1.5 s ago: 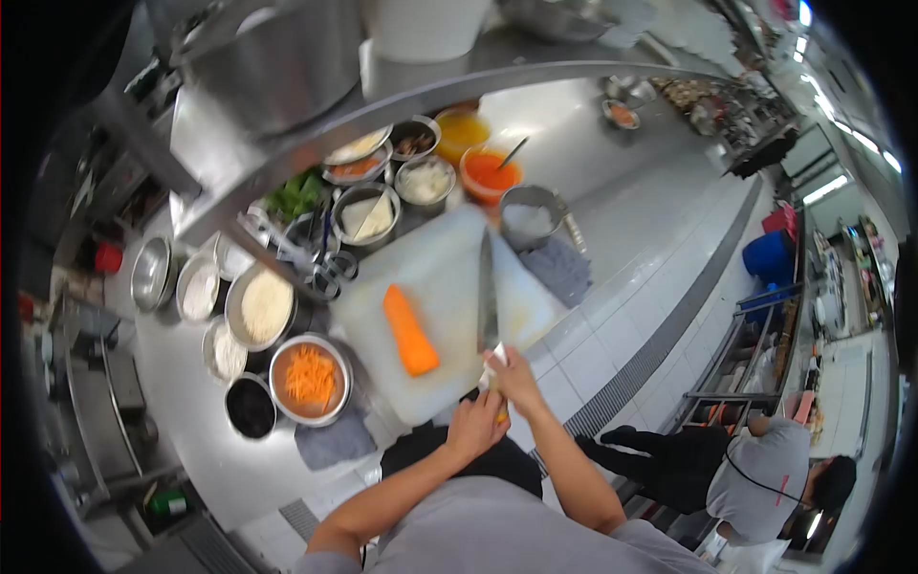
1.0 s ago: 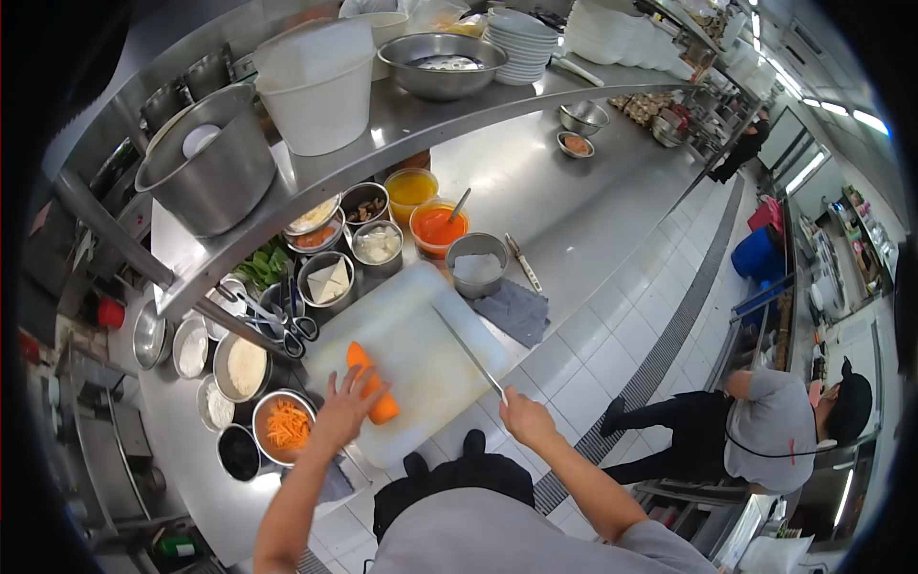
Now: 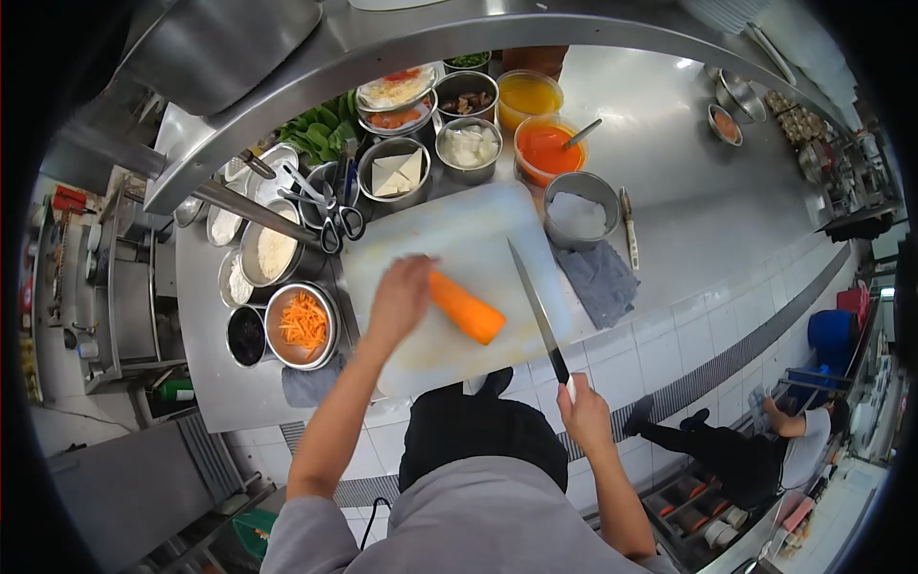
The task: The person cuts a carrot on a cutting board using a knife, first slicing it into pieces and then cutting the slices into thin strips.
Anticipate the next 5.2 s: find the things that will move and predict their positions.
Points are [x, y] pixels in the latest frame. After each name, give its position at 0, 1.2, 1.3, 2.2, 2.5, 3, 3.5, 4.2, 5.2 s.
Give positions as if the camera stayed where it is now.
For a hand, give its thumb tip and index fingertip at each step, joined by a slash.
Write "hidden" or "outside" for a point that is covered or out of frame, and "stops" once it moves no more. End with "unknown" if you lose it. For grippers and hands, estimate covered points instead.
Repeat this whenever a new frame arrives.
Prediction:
long chef's knife: [544, 327] [606, 368] [607, 365] [540, 331] [544, 334] [524, 338] [546, 368] [498, 299] [517, 330]
left hand: [428, 283]/[437, 257] [440, 380]/[439, 361] [460, 358]/[458, 333] [488, 333]/[484, 307] [487, 325]/[485, 307] [485, 319]/[488, 304] [485, 318]/[488, 305] [490, 315]/[488, 302] [482, 323]/[488, 306]
right hand: [561, 385]/[574, 381] [607, 402]/[603, 409] [607, 401]/[605, 408] [562, 382]/[574, 379] [566, 385]/[577, 383] [564, 394]/[575, 393] [602, 431]/[610, 428] [545, 353]/[549, 351] [562, 390]/[571, 388]

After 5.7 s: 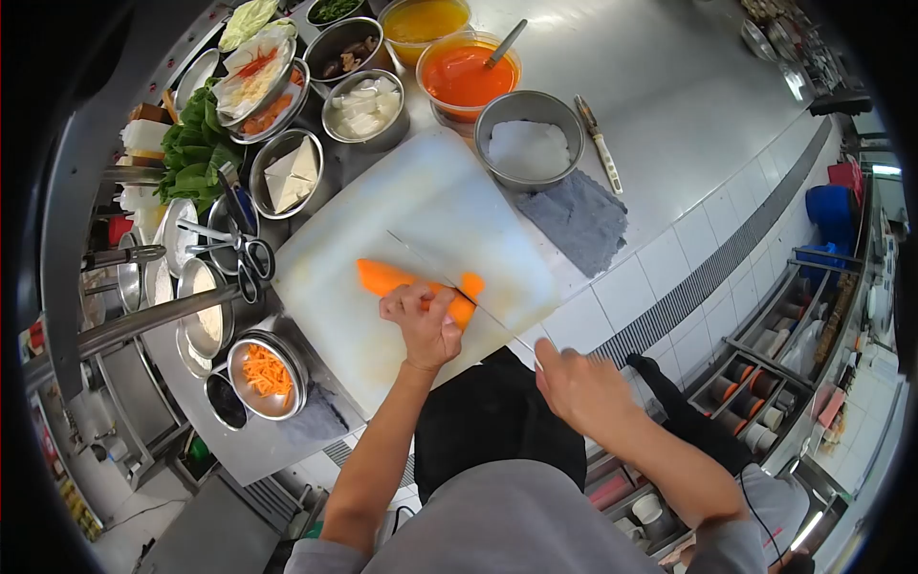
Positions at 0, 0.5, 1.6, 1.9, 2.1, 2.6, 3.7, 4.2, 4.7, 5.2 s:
long chef's knife: [480, 309] [447, 276] [539, 301] [543, 304] [542, 301] [543, 302] [508, 316] [522, 328] [548, 335] [510, 319]
carrot slices: [472, 284] [472, 284] [495, 294] [481, 282] [466, 280] [477, 256] [468, 256] stops
left hand: [449, 315]/[452, 293] [449, 312]/[451, 289] [486, 296]/[495, 277] [481, 297]/[474, 284] [464, 294]/[451, 276] [475, 266]/[464, 244] [468, 323]/[450, 295] [470, 316]/[447, 287] [470, 306]/[447, 285] [469, 298]/[449, 278]
right hand: [542, 365]/[554, 360] [500, 328]/[510, 319] [566, 364]/[582, 363] [568, 363]/[583, 362] [566, 360]/[582, 359] [566, 359]/[580, 357] [553, 363]/[565, 359] [571, 382]/[583, 379] [591, 391]/[603, 389] [569, 376]/[581, 374]

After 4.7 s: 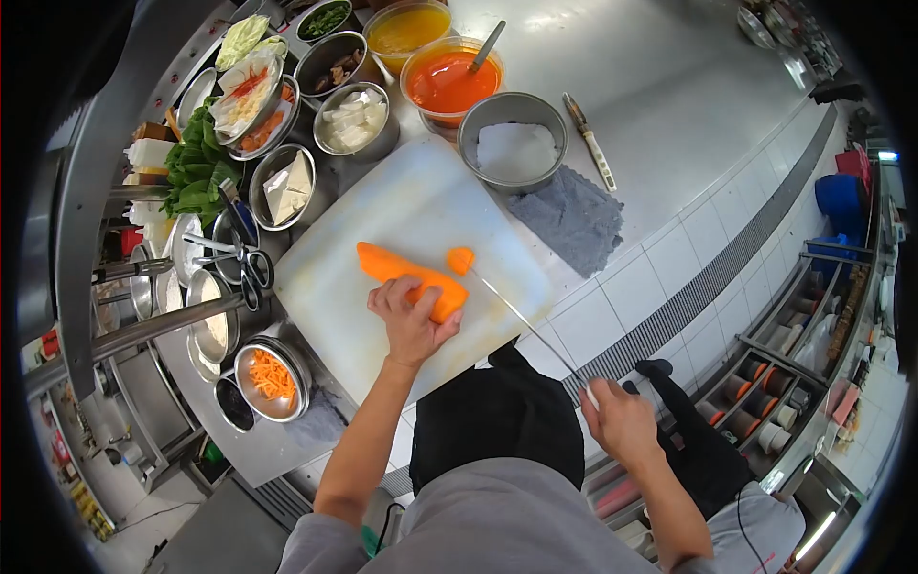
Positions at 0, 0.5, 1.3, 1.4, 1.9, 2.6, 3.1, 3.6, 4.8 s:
long chef's knife: [541, 337] [500, 321] [510, 341] [501, 329] [471, 300] [465, 318] [460, 307] [435, 285] [430, 274]
large peeled carrot: [413, 280] [409, 282] [405, 286] [405, 283] [402, 284] [398, 296] [394, 290] stops
left hand: [462, 309]/[437, 290] [459, 302]/[439, 283] [447, 301]/[440, 286] [448, 300]/[441, 285] [450, 299]/[441, 281] [439, 296]/[427, 282] [442, 293]/[426, 280] stops
right hand: [585, 393]/[597, 391] [560, 378]/[573, 376] [582, 407]/[594, 403] [568, 392]/[581, 387] [538, 351]/[545, 340] [532, 369]/[536, 360] [526, 372]/[537, 361] [504, 344]/[512, 338] [492, 327]/[499, 323]

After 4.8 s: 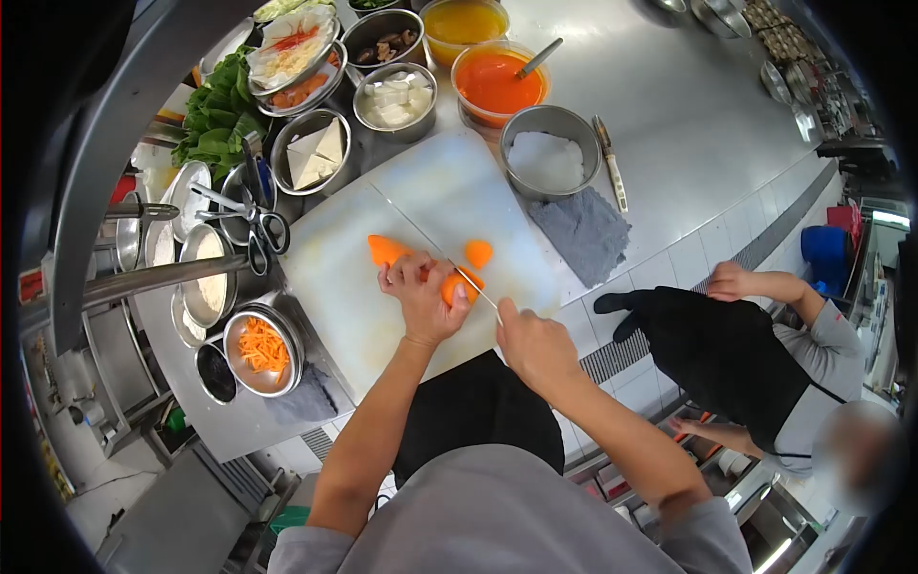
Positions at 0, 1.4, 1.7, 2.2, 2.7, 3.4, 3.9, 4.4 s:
long chef's knife: [452, 263] [541, 281] [553, 313] [543, 319] [511, 321] [512, 340] [516, 344] [469, 285]
large peeled carrot: [423, 270] [424, 278] [422, 288] [422, 288] [420, 285] [427, 272] [424, 269] [420, 269]
left hand: [465, 282]/[453, 266] [468, 278]/[447, 259] [496, 264]/[471, 241] [485, 253]/[486, 232] [458, 325]/[444, 299] [460, 293]/[457, 280] stops
right hand: [505, 322]/[512, 318] [569, 351]/[585, 350] [573, 381]/[588, 380] [564, 385]/[580, 383] [552, 380]/[566, 377] [567, 407]/[581, 406] [578, 422]/[592, 424] [518, 353]/[532, 347]

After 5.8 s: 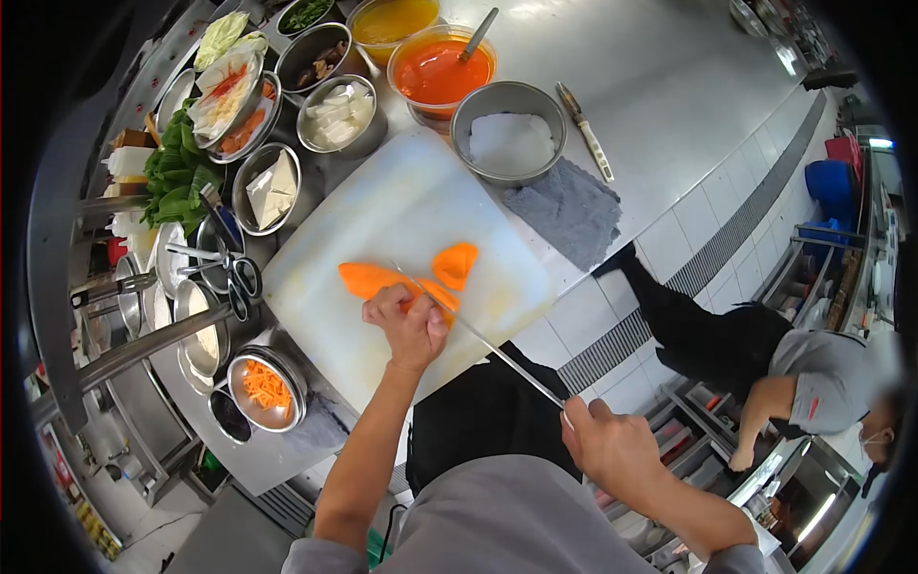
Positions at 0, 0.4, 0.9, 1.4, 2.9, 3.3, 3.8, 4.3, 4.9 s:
long chef's knife: [492, 346] [462, 315] [415, 270] [427, 275] [518, 276] [468, 320] [464, 317] [482, 353] [449, 328]
large peeled carrot: [397, 291] [396, 291] [394, 290] [394, 294] [390, 312] [393, 299] [389, 313] [389, 305] [387, 306]
left hand: [438, 304]/[435, 295] [438, 307]/[436, 296] [442, 304]/[440, 287] [434, 302]/[428, 289] [426, 280]/[425, 253] [434, 338]/[413, 311] [453, 340]/[415, 315] [424, 315]/[418, 304] [425, 315]/[420, 304]
right hand: [572, 419]/[585, 420] [536, 380]/[544, 378] [476, 328]/[486, 317] [477, 328]/[493, 317] [550, 346]/[567, 344] [526, 376]/[539, 372] [524, 371]/[538, 367] [549, 412]/[563, 407] [520, 393]/[533, 385]

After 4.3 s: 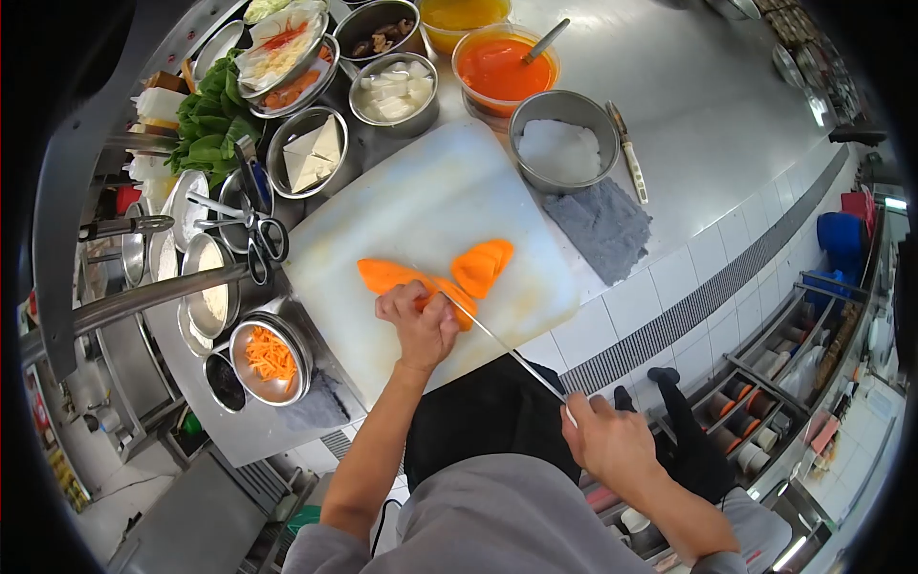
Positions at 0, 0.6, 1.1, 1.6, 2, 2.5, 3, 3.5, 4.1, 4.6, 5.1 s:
long chef's knife: [509, 350] [480, 321] [436, 268] [476, 317] [516, 360] [444, 282] [434, 267] [504, 357] [458, 304] [433, 273] [475, 327]
right hand: [567, 416]/[582, 411] [542, 393]/[556, 387] [489, 326]/[500, 318] [542, 391]/[558, 389] [582, 436]/[599, 436] [505, 346]/[514, 340] [486, 323]/[495, 314] [563, 430]/[580, 429] [525, 369]/[533, 369] [492, 328]/[500, 323] [527, 391]/[545, 388]

